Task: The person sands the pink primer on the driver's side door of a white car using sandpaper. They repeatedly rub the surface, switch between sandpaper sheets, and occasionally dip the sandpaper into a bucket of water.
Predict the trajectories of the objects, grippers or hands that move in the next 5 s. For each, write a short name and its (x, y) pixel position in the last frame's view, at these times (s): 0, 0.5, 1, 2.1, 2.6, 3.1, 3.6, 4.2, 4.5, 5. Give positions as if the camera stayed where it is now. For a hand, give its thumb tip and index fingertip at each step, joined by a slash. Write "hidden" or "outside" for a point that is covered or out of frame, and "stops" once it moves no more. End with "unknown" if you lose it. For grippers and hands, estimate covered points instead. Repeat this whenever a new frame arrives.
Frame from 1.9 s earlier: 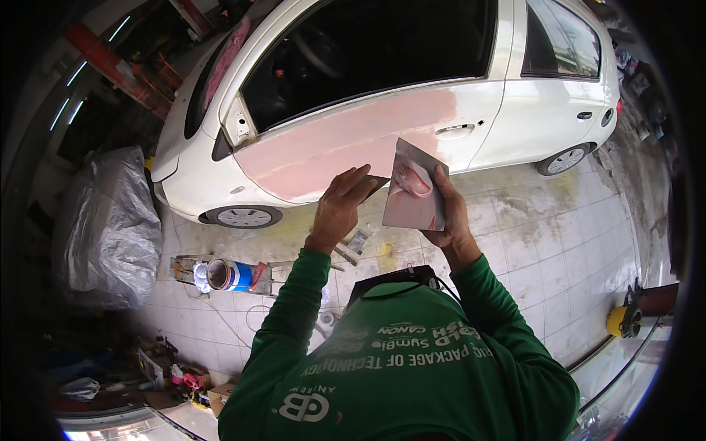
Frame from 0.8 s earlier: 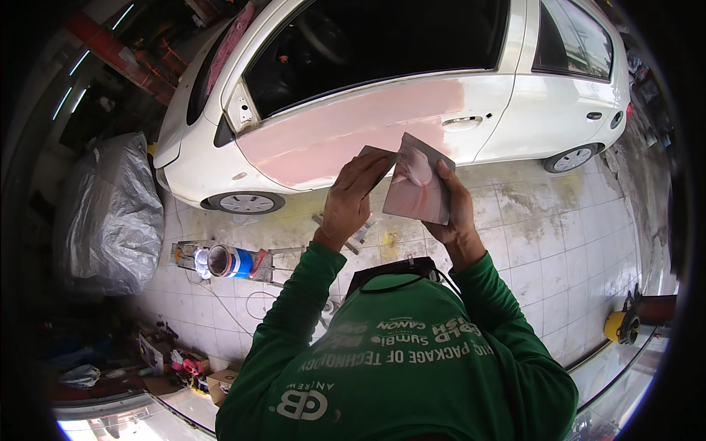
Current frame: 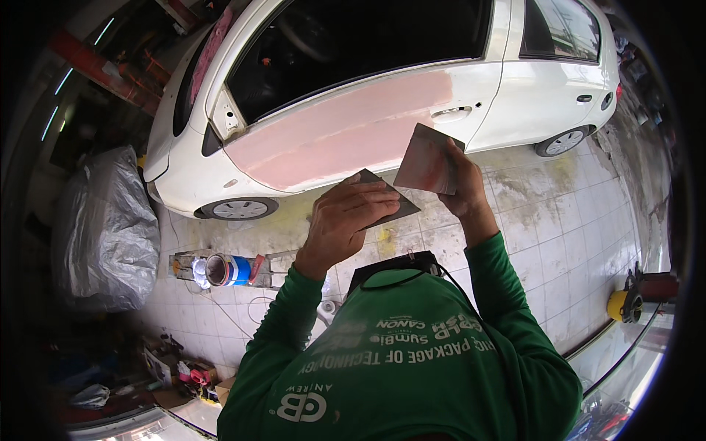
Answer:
metal putty spreader: (428, 161) (442, 126) (404, 200) (400, 181) (413, 178) (413, 174) (392, 178) (415, 184) (431, 173) (432, 155)
metal putty spreader: (386, 201) (348, 175) (363, 160) (372, 180) (369, 167) (370, 168) (367, 184) (368, 177) (363, 181) (370, 206)
left hand: (372, 211)/(394, 204) (344, 189)/(348, 174) (346, 167)/(348, 148) (361, 176)/(386, 164) (367, 190)/(385, 168) (349, 184)/(377, 165) (354, 186)/(377, 172) (350, 184)/(368, 164) (349, 188)/(370, 170) (367, 218)/(391, 210)
right hand: (449, 138)/(426, 137) (476, 135)/(443, 122) (405, 194)/(394, 173) (414, 157)/(397, 165) (439, 154)/(407, 149) (447, 149)/(412, 145) (405, 155)/(388, 160) (442, 156)/(407, 152) (459, 148)/(419, 142) (454, 143)/(433, 140)

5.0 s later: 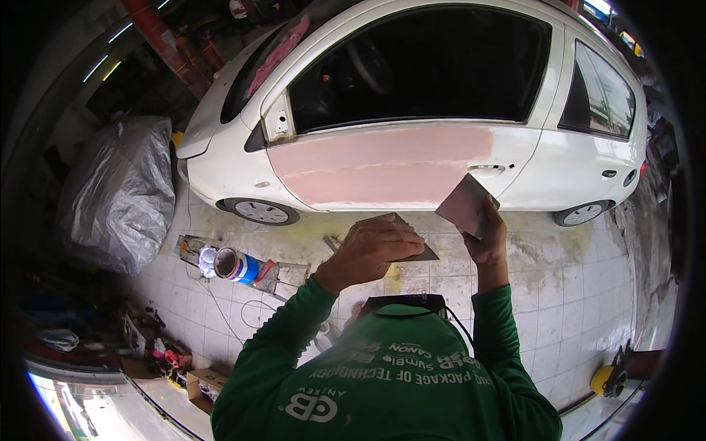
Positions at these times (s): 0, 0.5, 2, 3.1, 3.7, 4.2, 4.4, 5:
metal putty spreader: (466, 205) (453, 209) (477, 185) (452, 224) (464, 221) (463, 231) (469, 224) (479, 210)
metal putty spreader: (406, 239) (411, 198) (418, 224) (412, 213) (434, 245) (420, 202) (430, 210) (440, 237)
left hand: (400, 249)/(424, 246) (397, 215)/(421, 201) (404, 220)/(412, 202) (395, 221)/(419, 203) (421, 243)/(439, 244) (411, 211)/(432, 192) (410, 218)/(436, 204) (416, 243)/(446, 241)
right hand: (487, 198)/(469, 192) (489, 197)/(460, 185) (501, 196)/(475, 184) (481, 212)/(450, 204) (486, 202)/(465, 203) (497, 216)/(465, 202) (508, 210)/(468, 196) (503, 201)/(481, 192)

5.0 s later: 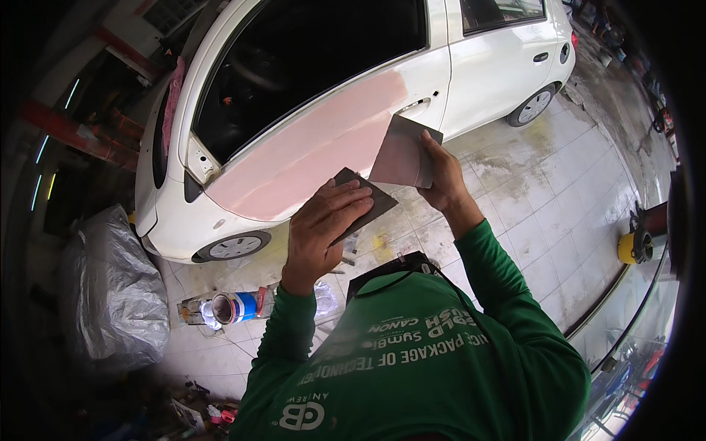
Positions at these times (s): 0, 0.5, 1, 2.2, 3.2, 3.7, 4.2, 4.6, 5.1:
metal putty spreader: (405, 153) (399, 163) (396, 171) (403, 162) (376, 167) (379, 175) (393, 179) (403, 155) (390, 169)
metal putty spreader: (364, 203) (369, 182) (370, 205) (368, 213) (338, 181) (340, 174) (323, 168) (360, 199) (352, 175)
left hand: (345, 219)/(370, 204) (343, 193)/(361, 170) (355, 213)/(378, 204) (354, 224)/(379, 214) (341, 196)/(365, 180) (336, 193)/(349, 170) (313, 182)/(332, 161) (346, 216)/(375, 203) (331, 190)/(348, 165)
right hand: (425, 133)/(399, 135) (424, 140)/(393, 140) (413, 142)/(392, 153) (424, 137)/(402, 144) (389, 143)/(369, 155) (402, 146)/(373, 149) (418, 146)/(388, 154) (422, 132)/(396, 139) (421, 146)/(384, 146)

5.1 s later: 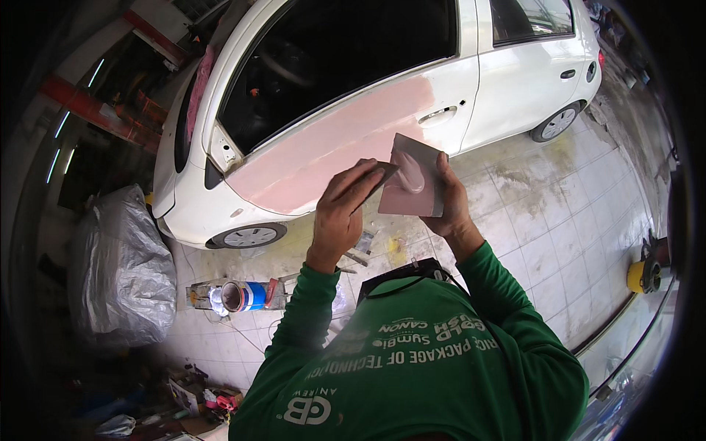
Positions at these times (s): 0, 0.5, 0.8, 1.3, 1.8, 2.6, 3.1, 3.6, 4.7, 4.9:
metal putty spreader: (414, 176) (408, 180) (418, 156) (420, 188) (427, 172) (422, 153) (420, 176) (430, 181) (432, 163) (429, 171)
metal putty spreader: (376, 180) (381, 201) (393, 202) (371, 194) (384, 212) (382, 199) (386, 176) (397, 194) (405, 231) (369, 187)
left hand: (354, 192)/(373, 169) (374, 211)/(397, 200) (382, 215)/(401, 196) (353, 202)/(376, 182) (369, 223)/(394, 216) (367, 199)/(370, 181) (385, 182)/(386, 159) (375, 207)/(396, 185) (383, 238)/(403, 226) (355, 199)/(369, 184)
right hand: (446, 157)/(410, 154) (418, 162)/(405, 164) (435, 148)/(408, 147) (448, 162)/(409, 165) (446, 154)/(425, 155) (437, 164)/(418, 154) (440, 163)/(413, 159) (460, 159)/(424, 157) (454, 147)/(432, 149) (454, 145)/(427, 152)

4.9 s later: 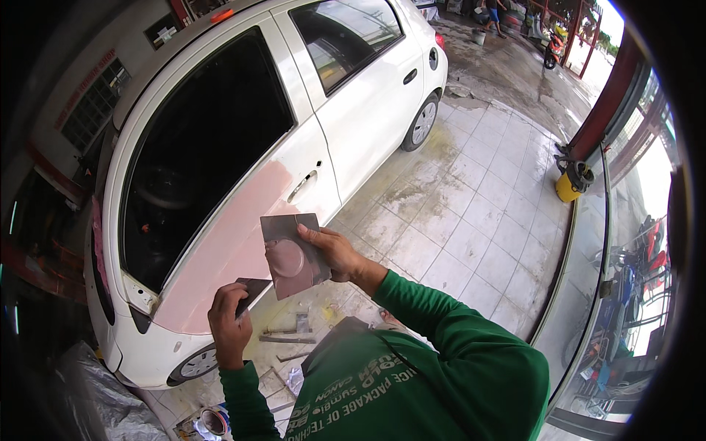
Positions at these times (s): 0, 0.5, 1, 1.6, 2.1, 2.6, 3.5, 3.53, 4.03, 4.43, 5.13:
metal putty spreader: (295, 255) (312, 239) (315, 253) (306, 243) (287, 226) (257, 219) (252, 203) (252, 202) (228, 200) (234, 210) (262, 207)
metal putty spreader: (250, 293) (280, 293) (270, 272) (256, 274) (266, 268) (244, 247) (258, 210) (260, 214) (230, 260) (250, 251) (240, 246)
left hand: (246, 307)/(249, 292) (275, 307)/(289, 296) (265, 289)/(271, 265) (254, 292)/(257, 263) (273, 287)/(275, 267) (245, 268)/(243, 242) (264, 213)/(261, 197) (267, 217)/(264, 201) (240, 270)/(228, 251) (244, 259)/(239, 253) (245, 258)/(236, 231)
right hand: (301, 224)/(288, 237) (322, 218)/(306, 227) (332, 219)/(298, 232) (308, 203)/(286, 224) (288, 206)/(274, 217) (256, 189)/(240, 212) (234, 180)/(236, 202) (236, 179)/(236, 200) (230, 171)/(217, 193) (243, 207)/(230, 213) (253, 184)/(242, 205)

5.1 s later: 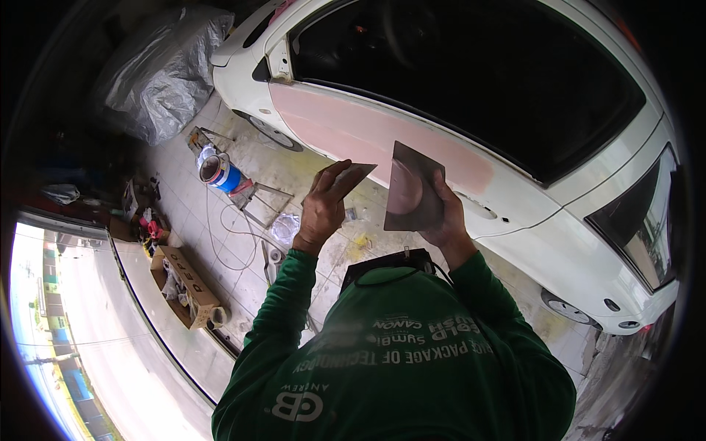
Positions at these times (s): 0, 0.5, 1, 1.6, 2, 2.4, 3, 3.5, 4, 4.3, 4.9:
metal putty spreader: (414, 189) (391, 189) (395, 166) (408, 151) (396, 204) (408, 195) (387, 185) (396, 166) (413, 151) (455, 127) (428, 104)
metal putty spreader: (353, 179) (367, 187) (360, 173) (363, 194) (339, 146) (360, 192) (356, 194) (368, 180) (381, 200) (340, 220) (291, 188)
left hand: (344, 189)/(368, 168) (350, 191)/(378, 175) (354, 195)/(370, 174) (348, 193)/(359, 180) (331, 160)/(320, 134) (347, 203)/(368, 184) (349, 198)/(372, 182) (353, 201)/(370, 172) (384, 213)/(400, 197) (333, 232)/(335, 215) (282, 193)/(289, 184)
right hand: (440, 167)/(410, 158) (410, 161)/(391, 168) (426, 144)/(390, 141) (424, 163)/(411, 141) (396, 197)/(393, 181) (431, 174)/(401, 168) (397, 159)/(383, 164) (417, 144)/(386, 141) (429, 133)/(409, 135) (480, 102)/(451, 98) (440, 84)/(414, 83)

